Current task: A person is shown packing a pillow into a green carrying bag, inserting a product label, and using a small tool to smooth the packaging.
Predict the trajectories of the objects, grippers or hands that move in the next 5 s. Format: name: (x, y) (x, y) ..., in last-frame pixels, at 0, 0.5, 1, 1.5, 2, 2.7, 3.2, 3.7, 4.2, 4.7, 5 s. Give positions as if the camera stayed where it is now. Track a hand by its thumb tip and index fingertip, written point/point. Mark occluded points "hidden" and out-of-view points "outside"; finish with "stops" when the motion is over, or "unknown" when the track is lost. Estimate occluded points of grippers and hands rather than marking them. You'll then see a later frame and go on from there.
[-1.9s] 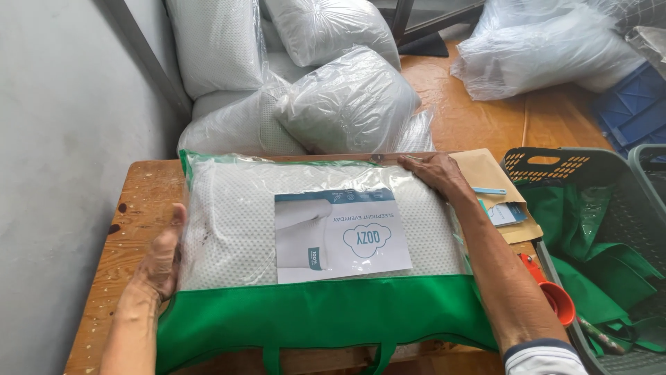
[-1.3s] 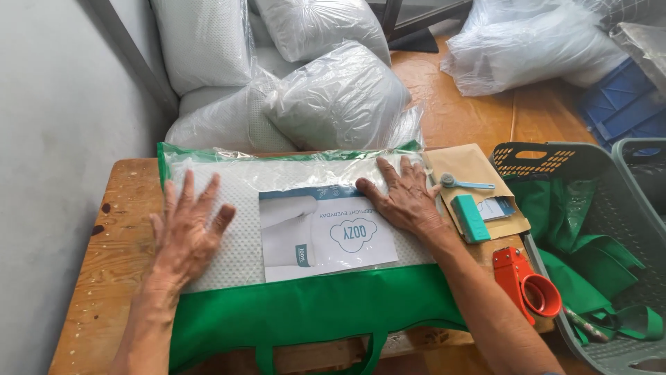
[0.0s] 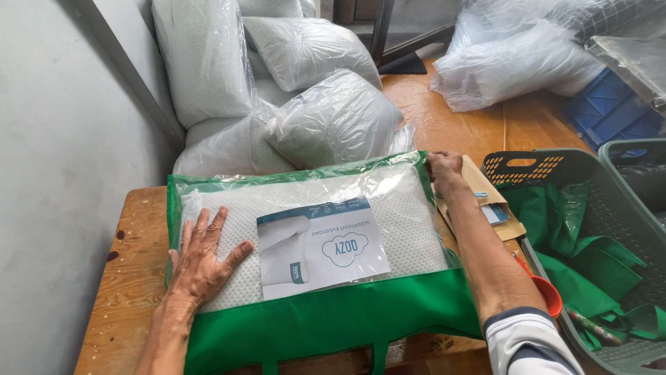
left hand: (254, 242)/(225, 208) (244, 243)/(222, 208) (253, 244)/(226, 210) (255, 248)/(227, 215) (257, 249)/(229, 211) (167, 233)/(168, 254) (164, 244)/(163, 247) (177, 191)/(176, 201) (175, 189)/(178, 198) (180, 197)/(170, 201) (178, 209)/(169, 207)
right hand: (427, 155)/(428, 155) (421, 178)/(436, 192) (441, 204)/(440, 215) (450, 231)/(450, 244) (362, 219)/(375, 185) (320, 258)/(331, 211) stops

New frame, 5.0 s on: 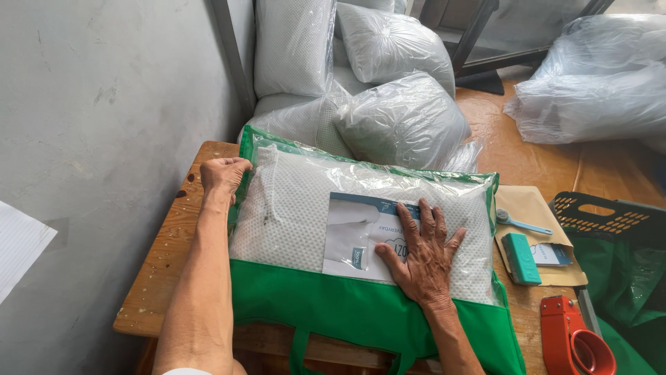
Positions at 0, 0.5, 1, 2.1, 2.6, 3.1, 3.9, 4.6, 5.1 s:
pillow in green and clear carrying bag: (362, 247) (358, 252) (370, 251) (369, 245) (378, 262) (382, 270) (366, 261) (380, 260) (364, 264)
small teal brush: (520, 258) (520, 258) (520, 258) (520, 258) (520, 258) (520, 258) (520, 258) (530, 261) (495, 339)
left hand: (253, 167)/(244, 164) (238, 156)/(229, 139) (385, 228)/(358, 183) (371, 228)/(349, 179) (376, 243)/(343, 179) (335, 264)/(306, 212) (329, 265)/(296, 212) (403, 265)/(387, 195) (437, 325)/(445, 255)
right hand: (376, 246)/(400, 207) (377, 244)/(398, 206) (393, 241)/(407, 203) (416, 238)/(446, 198) (414, 238)/(457, 213) (421, 241)/(464, 215) (444, 287)/(481, 250) (531, 260)/(550, 244) (493, 338)/(509, 319)

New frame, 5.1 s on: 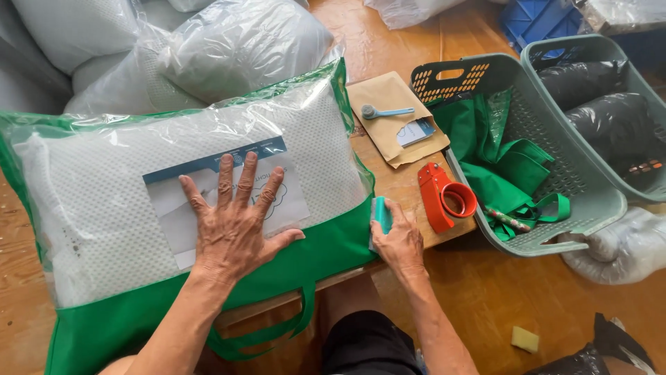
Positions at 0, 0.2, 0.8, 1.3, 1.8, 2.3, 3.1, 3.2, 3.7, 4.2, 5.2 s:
pillow in green and clear carrying bag: (198, 214) (206, 210) (202, 208) (208, 209) (207, 206) (208, 205) (209, 201) (211, 201) (205, 199) (205, 202) (190, 210)
small teal brush: (381, 221) (403, 235) (393, 219) (347, 251) (360, 220) (365, 256) (306, 268) (309, 284) (235, 281) (219, 270) (251, 247)
left hand: (303, 236)/(282, 168) (300, 236)/(278, 167) (299, 231)/(278, 164) (303, 233)/(283, 166) (300, 233)/(282, 167) (301, 226)/(284, 165) (265, 221)/(234, 157) (244, 220)/(207, 149) (243, 210)/(207, 146) (240, 208)/(206, 147) (169, 175)/(101, 128)
right hand: (375, 221)/(386, 199) (400, 244)/(404, 231) (397, 233)/(404, 202) (362, 252)/(344, 239) (375, 222)/(357, 205) (385, 265)/(361, 239) (325, 276)/(301, 258) (323, 293)/(303, 273) (249, 286)/(238, 270) (233, 281)/(225, 260) (252, 269)/(267, 230)

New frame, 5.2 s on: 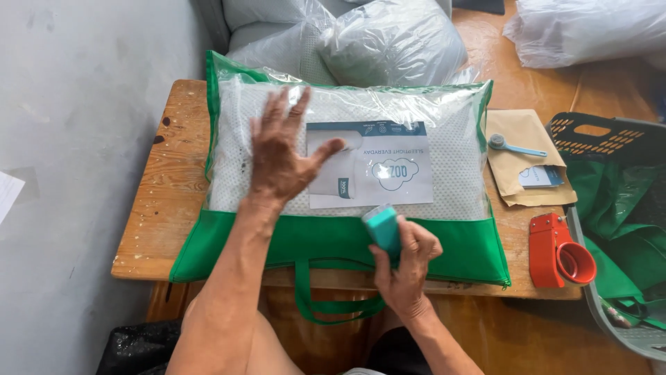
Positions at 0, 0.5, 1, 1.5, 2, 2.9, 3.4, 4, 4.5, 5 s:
small teal brush: (383, 229) (351, 211) (276, 264) (249, 265) (211, 273) (208, 220) (171, 269) (209, 286) (269, 243) (300, 245)
left hand: (347, 142)/(310, 86) (311, 139)/(239, 106) (310, 145)/(243, 93) (372, 180)/(342, 123) (370, 183)/(341, 133) (366, 184)/(337, 134) (366, 177)/(338, 129) (328, 196)/(329, 132) (326, 196)/(320, 138) (330, 195)/(323, 135)
right hand: (372, 249)/(400, 219) (340, 226)/(366, 198) (287, 277)/(281, 252) (272, 288)/(266, 259) (224, 295)/(212, 261) (214, 233)/(210, 212) (185, 283)/(169, 252) (247, 279)/(229, 272) (277, 249)/(266, 235) (313, 262)/(308, 230)

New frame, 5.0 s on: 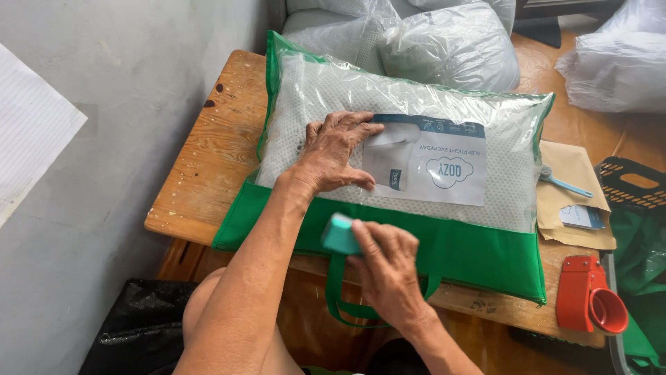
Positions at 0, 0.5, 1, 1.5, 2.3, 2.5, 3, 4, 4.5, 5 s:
small teal brush: (342, 235) (346, 240) (401, 219) (381, 256) (420, 295) (463, 244) (454, 289) (524, 250) (560, 257) (526, 223)
left hand: (375, 192)/(381, 131) (370, 197)/(377, 137) (373, 195)/(382, 136) (427, 211)/(437, 121) (424, 208)/(431, 121) (425, 209)/(432, 122) (425, 210)/(431, 123) (426, 209)/(436, 124) (424, 211)/(433, 124) (425, 212)/(438, 122)
right hand: (352, 256)/(355, 223) (353, 252)/(349, 234) (410, 234)/(408, 213) (392, 267)/(385, 246) (431, 307)/(421, 282) (473, 254)/(475, 236) (458, 305)/(464, 277) (525, 245)/(556, 230) (551, 257)/(593, 247) (524, 228)/(540, 214)

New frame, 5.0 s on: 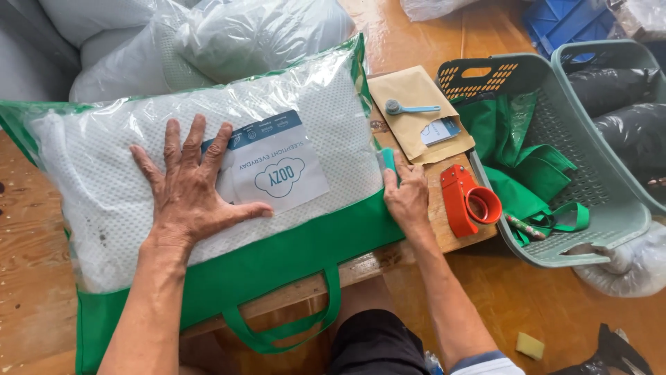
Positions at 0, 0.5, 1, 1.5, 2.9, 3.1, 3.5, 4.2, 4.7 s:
pillow in green and clear carrying bag: (224, 198) (232, 199) (237, 196) (237, 195) (224, 204) (223, 197) (220, 202) (208, 222) (206, 235)
small teal brush: (389, 164) (387, 184) (352, 177) (348, 158) (216, 188) (176, 227) (266, 112) (254, 216) (215, 189)
left hand: (268, 217)/(229, 123) (230, 183)/(154, 111) (152, 202)/(46, 174) (160, 197)/(53, 187) (233, 280)/(98, 248) (233, 282)/(100, 252) (234, 285)/(101, 253) (94, 311)/(118, 253) (93, 311)/(130, 262)
right hand: (388, 171)/(398, 149) (382, 193)/(405, 163) (349, 186)/(366, 161) (345, 171)/(358, 144) (229, 211)/(219, 174) (191, 263)/(178, 211) (268, 132)/(270, 97) (265, 234)/(261, 204) (232, 210)/(215, 178)

